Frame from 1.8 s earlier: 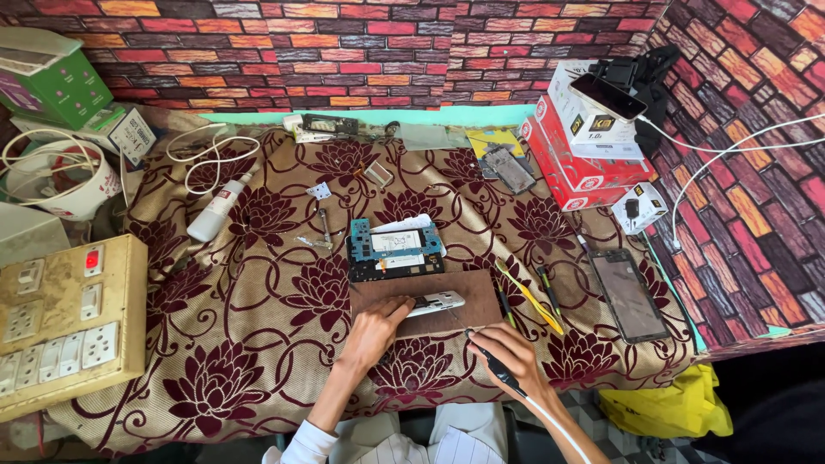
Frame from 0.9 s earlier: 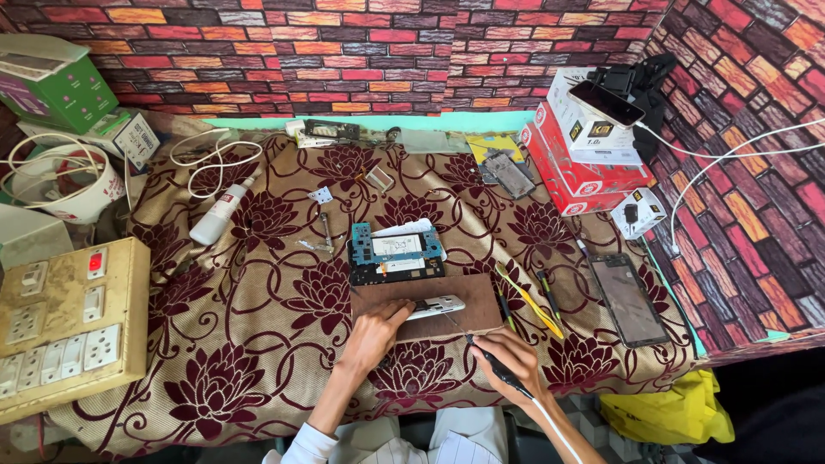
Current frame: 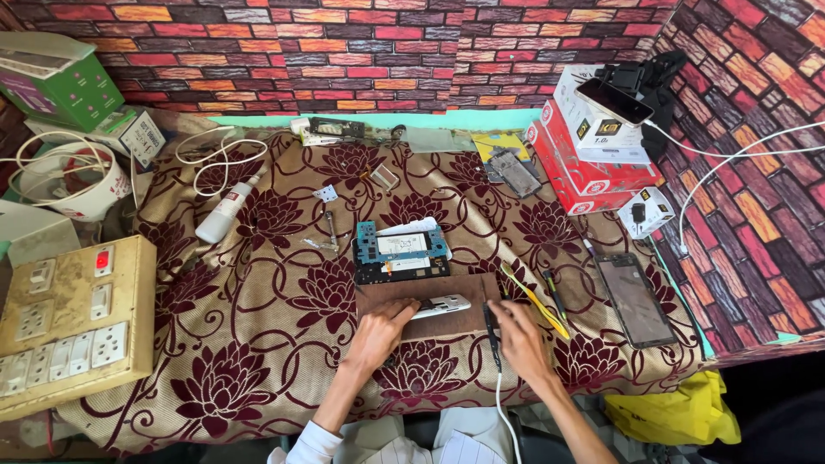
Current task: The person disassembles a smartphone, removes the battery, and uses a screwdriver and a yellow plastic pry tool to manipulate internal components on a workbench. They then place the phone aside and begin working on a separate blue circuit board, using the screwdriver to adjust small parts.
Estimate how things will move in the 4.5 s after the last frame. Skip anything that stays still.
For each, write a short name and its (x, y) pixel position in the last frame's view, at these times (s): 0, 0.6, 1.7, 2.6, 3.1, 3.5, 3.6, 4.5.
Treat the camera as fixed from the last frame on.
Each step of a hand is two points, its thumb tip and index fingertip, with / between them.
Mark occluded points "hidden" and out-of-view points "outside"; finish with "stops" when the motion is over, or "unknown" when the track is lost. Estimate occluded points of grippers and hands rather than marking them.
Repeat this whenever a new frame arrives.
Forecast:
yellow toothbrush: (535, 300) (525, 288) (463, 315) (539, 283) (495, 318) (460, 310) (460, 305) (467, 304)
small white smartphone: (438, 307) (437, 307) (435, 304) (416, 297) (417, 303) (416, 307) (414, 304) (423, 304)
left hand: (386, 327)/(414, 303) (384, 327)/(414, 304) (385, 327)/(412, 302) (401, 309)/(400, 303) (383, 299)/(398, 299) (391, 298)/(403, 301) (390, 293)/(406, 297) (400, 309)/(408, 306)
right hand: (505, 327)/(491, 306) (537, 299)/(528, 287) (477, 318)/(469, 315) (551, 300)/(546, 278) (479, 324)/(471, 306) (460, 313)/(448, 303) (463, 308)/(450, 301) (473, 309)/(466, 304)

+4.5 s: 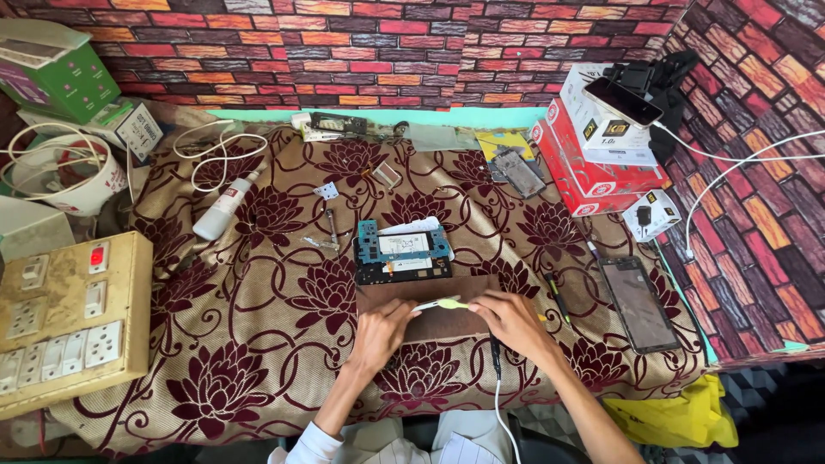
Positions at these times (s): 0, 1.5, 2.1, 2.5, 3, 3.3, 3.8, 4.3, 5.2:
black soldering iron with white cord: (496, 353) (496, 353) (496, 353) (496, 353) (504, 345) (494, 341) (519, 332) (593, 320) (627, 317)
yellow toothbrush: (472, 307) (468, 313) (534, 294) (543, 302) stops
small white smartphone: (427, 305) (420, 311) (422, 311) (421, 310) (421, 310) (423, 310) (429, 308) (465, 272) (494, 245)
left hand: (403, 311)/(412, 308) (400, 319)/(411, 304) (399, 321)/(410, 306) (401, 320)/(411, 303) (399, 319)/(411, 303) (399, 324)/(412, 300) (396, 322)/(412, 308) (423, 286)/(448, 272) (469, 255)/(461, 231)
right hand: (477, 311)/(471, 306) (474, 322)/(468, 322) (537, 297)/(539, 279) (480, 348)/(472, 331) (504, 351)/(483, 330) (496, 352)/(478, 336) (487, 328)/(496, 323) (531, 313)/(529, 306) (527, 312)/(525, 308)

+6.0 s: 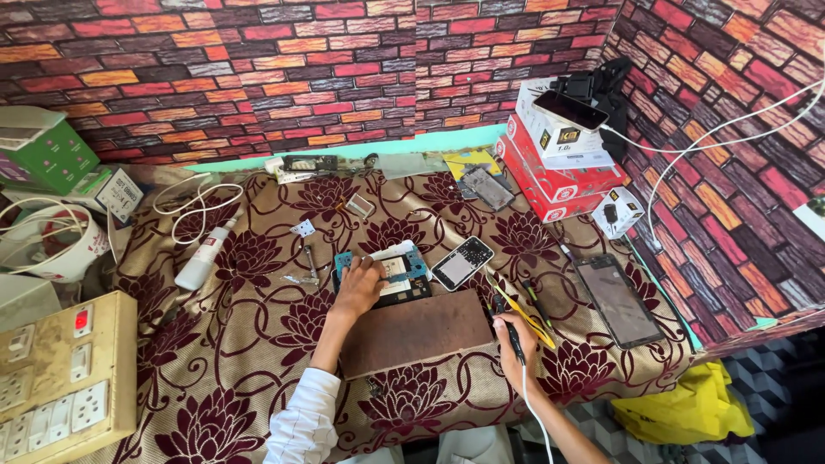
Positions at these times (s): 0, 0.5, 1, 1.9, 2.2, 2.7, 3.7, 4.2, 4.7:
black soldering iron with white cord: (512, 331) (511, 333) (490, 352) (505, 353) (500, 360) (501, 359) (506, 357) stops
blue circuit board: (389, 277) (415, 305) (420, 344) stops
left hand: (385, 284)/(380, 275) (392, 315)/(408, 305) (413, 359)/(411, 344) (385, 335)/(378, 323) (396, 355)/(382, 315) (398, 369)/(386, 317) (395, 367)/(386, 325) stops
right hand: (498, 323)/(496, 319) (497, 326)/(496, 321) (479, 346)/(481, 342) (489, 335)/(489, 318) (475, 342)/(477, 328) (475, 344)/(474, 338) (477, 341)/(478, 342) stops

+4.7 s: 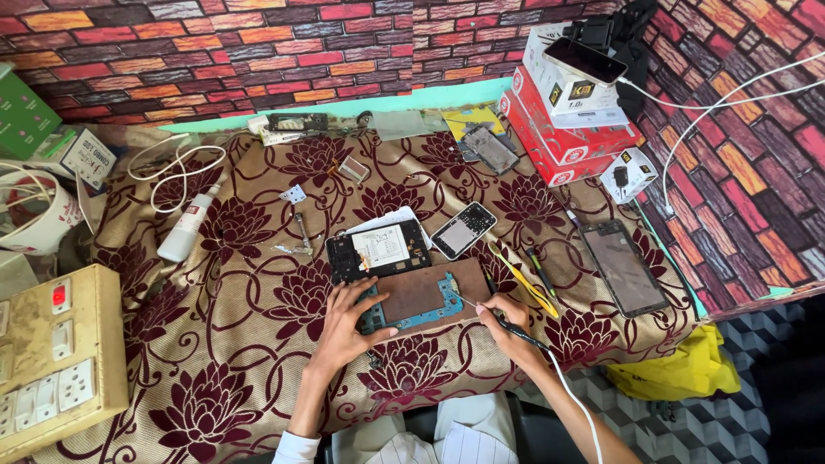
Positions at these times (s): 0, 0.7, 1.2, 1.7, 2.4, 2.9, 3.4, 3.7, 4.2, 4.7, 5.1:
black soldering iron with white cord: (514, 330) (517, 331) (505, 331) (493, 331) (499, 333) stops
right hand: (481, 309)/(480, 312) (483, 308)/(482, 311) (476, 308)/(477, 309) (463, 313)/(467, 301) (471, 312)/(467, 303) stops

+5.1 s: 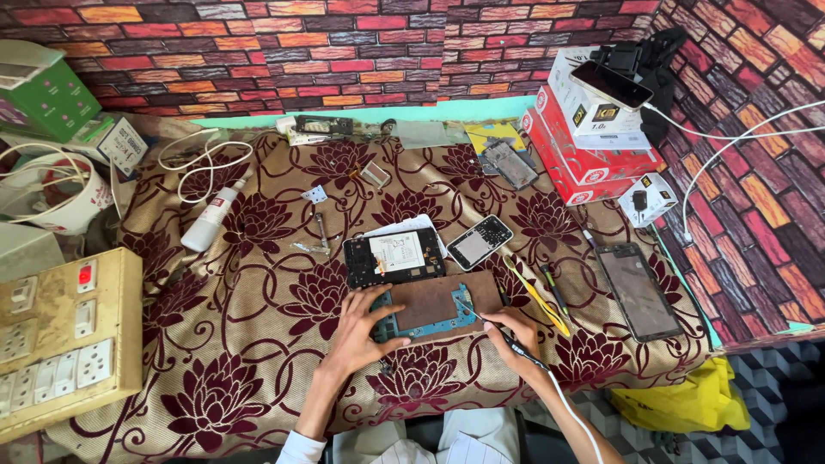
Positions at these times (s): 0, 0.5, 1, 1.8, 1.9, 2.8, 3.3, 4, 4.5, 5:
left hand: (407, 347)/(401, 311) (409, 358)/(403, 325) (379, 296)/(358, 253) (352, 266)/(350, 246) (354, 268)/(350, 248) (401, 357)/(392, 297) (398, 353)/(387, 294) (396, 353)/(389, 299) (397, 353)/(391, 302) (397, 353)/(393, 307)

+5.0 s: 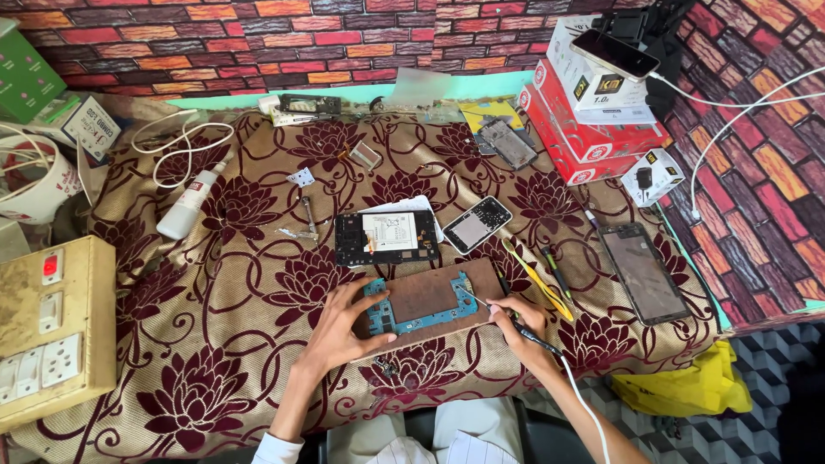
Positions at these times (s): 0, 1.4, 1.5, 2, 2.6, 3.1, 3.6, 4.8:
left hand: (392, 343)/(386, 296) (391, 343)/(379, 279) (391, 343)/(379, 280) (390, 342)/(383, 286) (392, 344)/(385, 290) (392, 343)/(385, 291) (392, 342)/(379, 275) (391, 334)/(381, 287)

